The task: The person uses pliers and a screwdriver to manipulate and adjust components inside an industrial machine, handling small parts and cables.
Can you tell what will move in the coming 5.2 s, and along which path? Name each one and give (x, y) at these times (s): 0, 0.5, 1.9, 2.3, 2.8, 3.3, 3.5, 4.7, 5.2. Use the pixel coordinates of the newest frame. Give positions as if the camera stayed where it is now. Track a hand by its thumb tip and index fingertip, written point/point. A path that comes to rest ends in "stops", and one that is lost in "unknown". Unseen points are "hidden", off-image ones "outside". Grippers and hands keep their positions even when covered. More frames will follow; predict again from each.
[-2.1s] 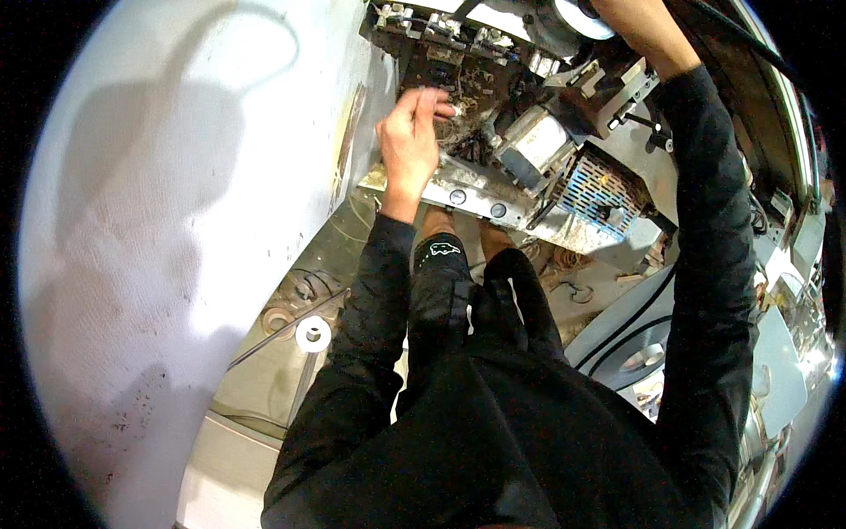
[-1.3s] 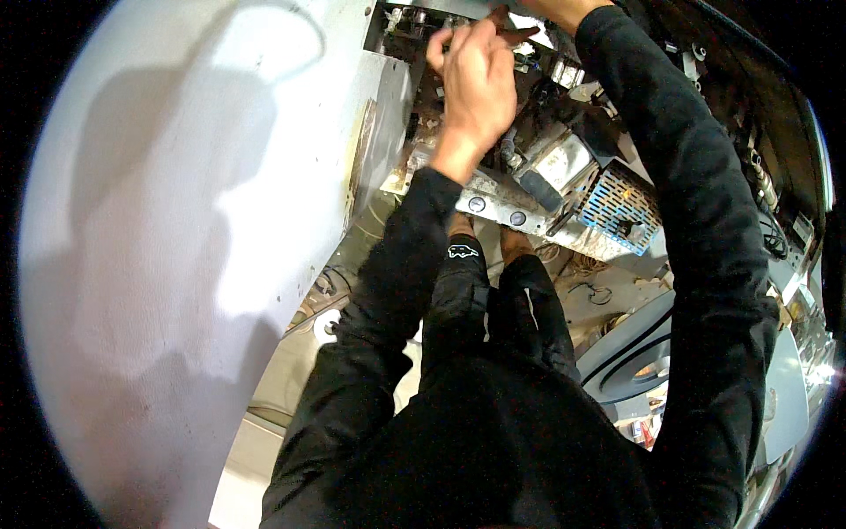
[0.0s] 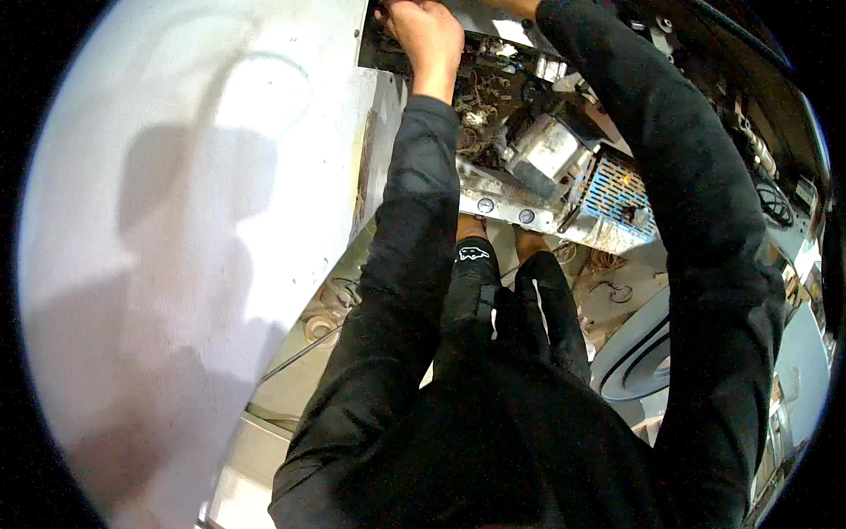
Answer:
blue utility knife: hidden (625, 198) (653, 257) (647, 273) (642, 271) (644, 263) (641, 262) (645, 255) (582, 285)
black star knob: hidden (465, 99) (465, 99) (465, 99) (457, 114) (456, 114) (458, 116) (457, 107) (457, 107)
left hand: outside (560, 231)/(537, 180) (441, 114)/(427, 109) (444, 99)/(446, 103) (429, 96)/(452, 102) (429, 98)/(450, 102) (437, 97)/(454, 103) (438, 110)/(430, 118) (559, 297)/(573, 238)
right hand: outside (603, 220)/(621, 188) (645, 261)/(658, 250) (641, 277)/(652, 267) (635, 274)/(644, 264) (635, 265)/(647, 259) (633, 264)/(643, 256) (634, 255)/(646, 250) (596, 293)/(602, 285)

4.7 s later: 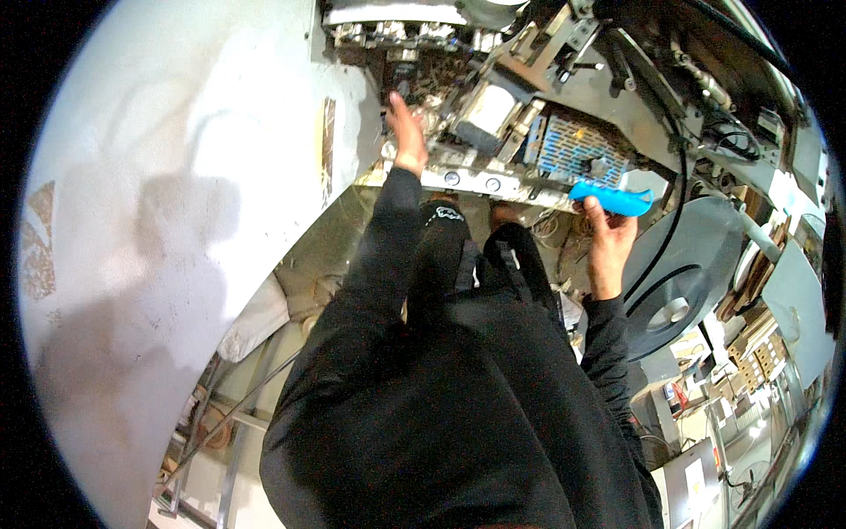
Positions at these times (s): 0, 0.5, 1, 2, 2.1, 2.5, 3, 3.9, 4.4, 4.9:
blue utility knife: (603, 197) (530, 223) (508, 186) (489, 225) (488, 227) (493, 234) (477, 237) (488, 221) (540, 230) (590, 243)
black edge banding strip: (683, 185) (683, 185) (683, 185) (667, 94) (670, 96) (667, 95) (672, 95) (689, 191) (668, 201) (662, 240)
left hand: (394, 96)/(391, 106) (499, 229)/(521, 186) (510, 181)/(514, 165) (492, 240)/(492, 235) (491, 241)/(491, 237) (495, 250)/(495, 242) (483, 249)/(485, 235) (497, 233)/(497, 223) (549, 248)/(540, 231) (595, 257)/(588, 244)
right hand: (591, 198)/(604, 193) (547, 230)/(550, 220) (587, 225)/(597, 202) (664, 96)/(676, 91) (663, 96)/(676, 89) (653, 91)/(675, 93) (653, 88)/(671, 84) (676, 183)/(701, 191) (668, 210)/(668, 220) (639, 299)/(653, 298)

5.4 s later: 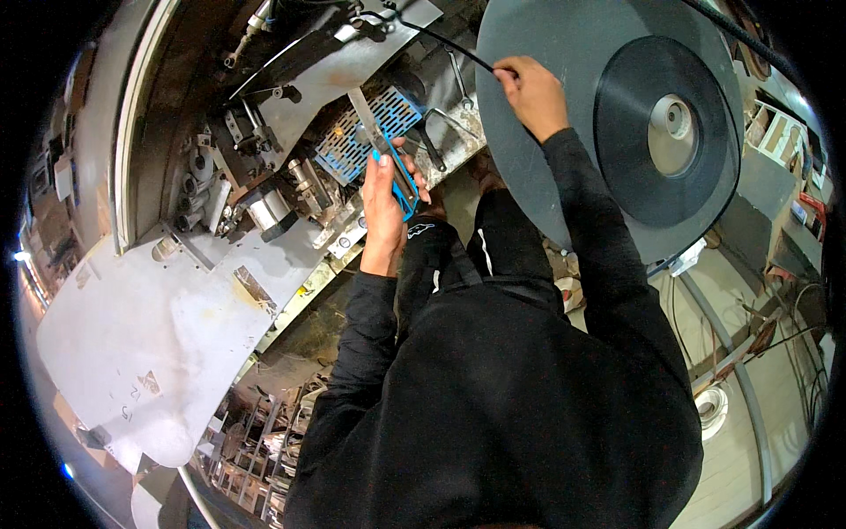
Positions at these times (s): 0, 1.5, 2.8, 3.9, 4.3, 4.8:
blue utility knife: (386, 159) (464, 66) (440, 59) (315, 244) (327, 255) (254, 176)
black edge banding strip: (489, 67) (496, 52) (477, 51) (405, 21) (424, 8) (435, 124)
left hand: (378, 155)/(404, 143) (463, 75)/(454, 65) (463, 32)/(449, 30) (312, 221)/(312, 225) (325, 237)/(322, 238) (267, 151)/(266, 143)
right hand: (501, 74)/(503, 65) (503, 74)/(496, 57) (482, 70)/(481, 62) (409, 38)/(421, 35) (415, 20)/(430, 8) (173, 186)/(173, 153)

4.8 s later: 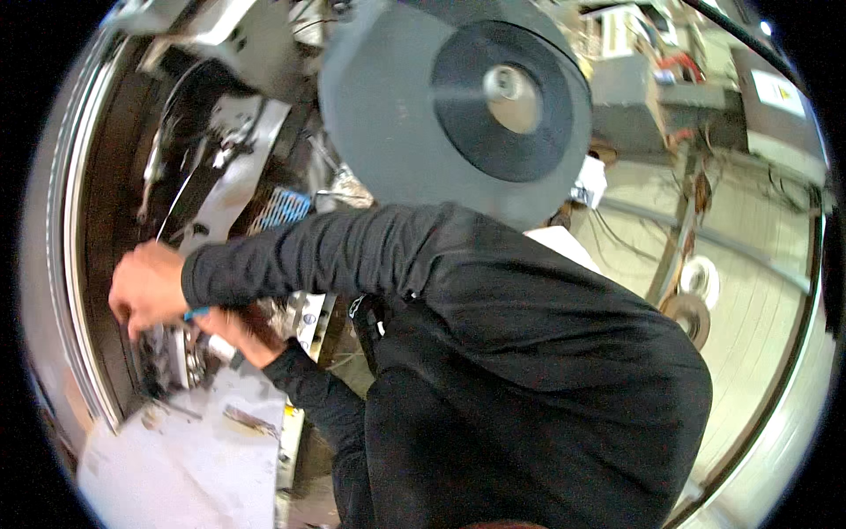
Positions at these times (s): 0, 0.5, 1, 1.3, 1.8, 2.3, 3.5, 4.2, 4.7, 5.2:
blue utility knife: (198, 313) (210, 386) (206, 317) (164, 350) (217, 291) (233, 259) (297, 388) (190, 359) (161, 315) (166, 315)
black edge banding strip: (316, 205) (377, 299) (385, 267) (435, 207) (372, 161) (294, 218) (226, 227) stops
left hand: (199, 288)/(195, 282) (189, 372)/(196, 363) (193, 300)/(205, 292) (137, 337)/(144, 331) (209, 274)/(204, 272) (238, 241)/(230, 244) (297, 391)/(293, 378) (198, 363)/(189, 362) (174, 325)/(169, 325) (176, 325)/(172, 327)
right hand: (138, 340)/(127, 312) (408, 276)/(409, 270) (498, 269)/(497, 264) (479, 227)/(482, 218) (431, 208)/(432, 177) (412, 180)/(409, 163) (313, 341)/(295, 329) (261, 336)/(261, 326) (273, 315)/(271, 308) (255, 311)/(255, 303)

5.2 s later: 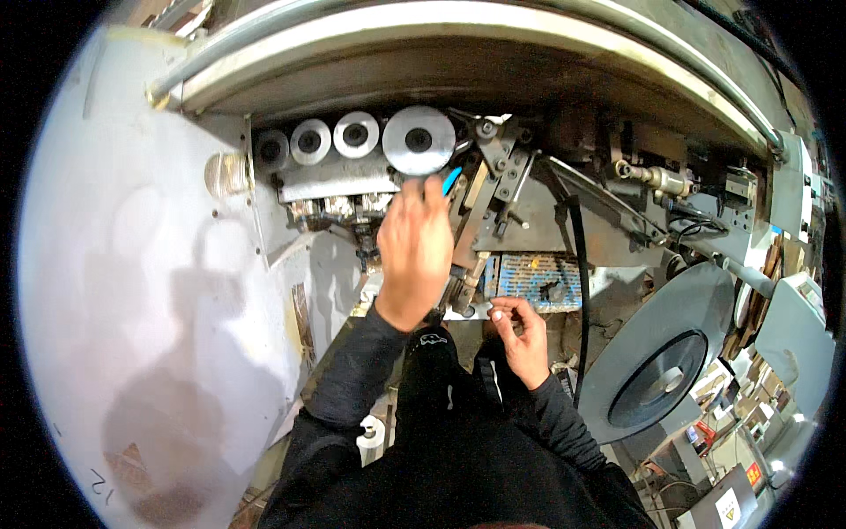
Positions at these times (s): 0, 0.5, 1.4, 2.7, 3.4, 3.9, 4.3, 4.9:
blue utility knife: (451, 180) (445, 186) (447, 191) (449, 190) (453, 189) (451, 181) (451, 191) (420, 218)
left hand: (441, 202)/(432, 191) (437, 208)/(427, 197) (439, 207)/(433, 194) (440, 202)/(434, 196) (446, 206)/(436, 196) (442, 200)/(433, 190) (448, 204)/(440, 193) (419, 238)/(408, 226)
right hand: (497, 313)/(497, 303) (485, 292)/(486, 285) (514, 289)/(512, 284) (491, 314)/(491, 310) (495, 317)/(495, 312) (486, 318)/(486, 313) stops

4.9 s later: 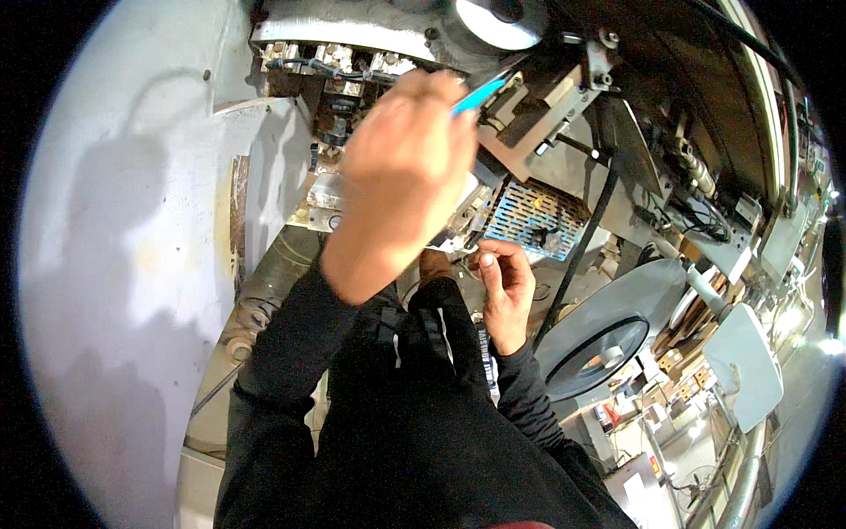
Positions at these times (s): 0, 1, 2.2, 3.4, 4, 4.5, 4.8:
blue utility knife: (481, 93) (481, 314) (511, 234) (510, 245) stops
metal hex key: hidden hidden (504, 269) (504, 269) (505, 264) (533, 363) (581, 470)
left hand: (463, 121)/(453, 99) (452, 319)/(442, 304) (327, 302)/(324, 297) (340, 310)/(335, 303) (338, 307)/(334, 299) (412, 300)/(407, 285) (486, 302)/(472, 298)
right hand: (481, 257)/(479, 246) (470, 275)/(450, 269) (503, 223)/(512, 225) (474, 234)/(485, 232) (469, 223)/(481, 221) (468, 273)/(469, 263) (468, 304)/(474, 291)

